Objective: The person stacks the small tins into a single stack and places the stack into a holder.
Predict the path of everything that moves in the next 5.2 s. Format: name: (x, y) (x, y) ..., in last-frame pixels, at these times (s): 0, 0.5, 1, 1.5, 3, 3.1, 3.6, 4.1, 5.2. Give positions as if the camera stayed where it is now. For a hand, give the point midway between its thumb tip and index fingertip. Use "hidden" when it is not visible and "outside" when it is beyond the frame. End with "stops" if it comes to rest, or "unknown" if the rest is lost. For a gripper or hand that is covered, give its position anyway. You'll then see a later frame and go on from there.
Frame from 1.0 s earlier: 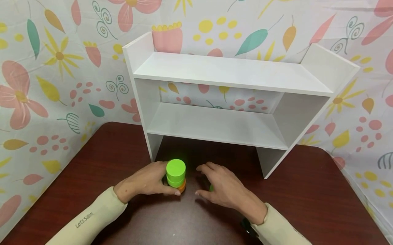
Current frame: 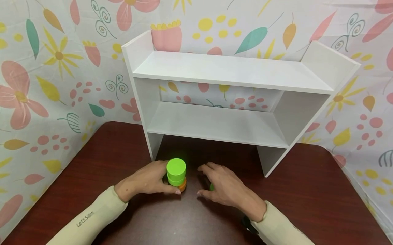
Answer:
small green tin: (213, 187) (213, 187) (213, 187) (215, 189) (214, 189) (215, 189) (213, 187) (212, 185) (207, 180)
right hand: (205, 182) (206, 183) (211, 186) (213, 189) (218, 193) (218, 193) (215, 190) (214, 189) (208, 179)

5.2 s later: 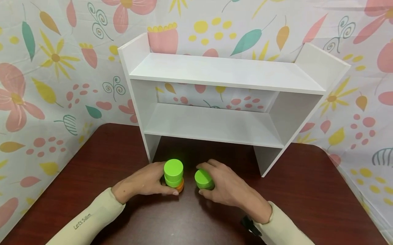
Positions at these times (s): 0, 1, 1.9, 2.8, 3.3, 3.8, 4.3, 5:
small green tin: (204, 180) (203, 173) (196, 167) (192, 166) (193, 165) (190, 164) (188, 163) (182, 163)
right hand: (205, 179) (203, 173) (197, 168) (194, 167) (194, 167) (191, 166) (189, 166) (184, 165)

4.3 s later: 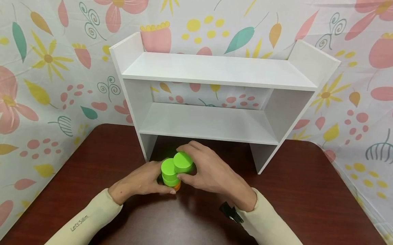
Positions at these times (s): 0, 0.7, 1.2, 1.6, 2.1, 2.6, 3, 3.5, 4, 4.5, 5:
small green tin: (183, 162) (178, 161) (176, 160) (173, 158) (171, 158) (171, 158) (169, 157) (169, 159) (169, 159) (169, 161) (169, 162)
right hand: (184, 164) (179, 163) (177, 162) (175, 161) (172, 161) (172, 160) (170, 160) (170, 161) (171, 161) (171, 162) (170, 164)

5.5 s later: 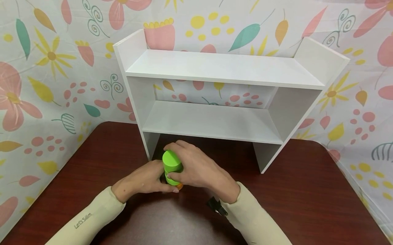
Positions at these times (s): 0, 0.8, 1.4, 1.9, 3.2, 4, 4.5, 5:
small green tin: (173, 161) (173, 160) (172, 161) (172, 161) (181, 165) (183, 166) (189, 167) (191, 167)
stack of green and orange tins: (173, 180) (173, 180) (173, 180) (173, 180) (181, 183) (183, 185) (188, 185) (190, 185)
left hand: (185, 184) (185, 184) (185, 184) (184, 185) (188, 187) (190, 188) (195, 189) (196, 187)
right hand: (173, 163) (172, 159) (177, 160) (184, 168) (194, 184) (190, 187) (193, 188) (194, 188)

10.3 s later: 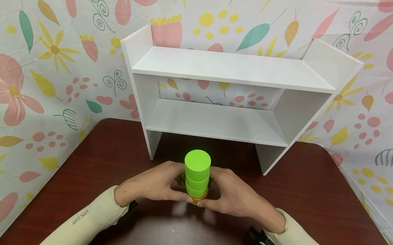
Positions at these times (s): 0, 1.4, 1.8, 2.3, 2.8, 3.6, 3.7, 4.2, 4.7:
small green tin: (198, 164) (201, 155) (201, 153) (202, 150) (203, 147) (207, 138) (207, 137) (210, 131) (216, 125)
stack of green and orange tins: (197, 187) (201, 182) (201, 181) (202, 178) (203, 176) (205, 168) (205, 168) (207, 166) (212, 162)
left hand: (203, 191) (206, 185) (207, 184) (206, 181) (208, 179) (210, 173) (210, 173) (211, 171) (214, 168)
right hand: (203, 192) (207, 189) (208, 187) (208, 185) (209, 183) (211, 178) (211, 177) (213, 175) (215, 172)

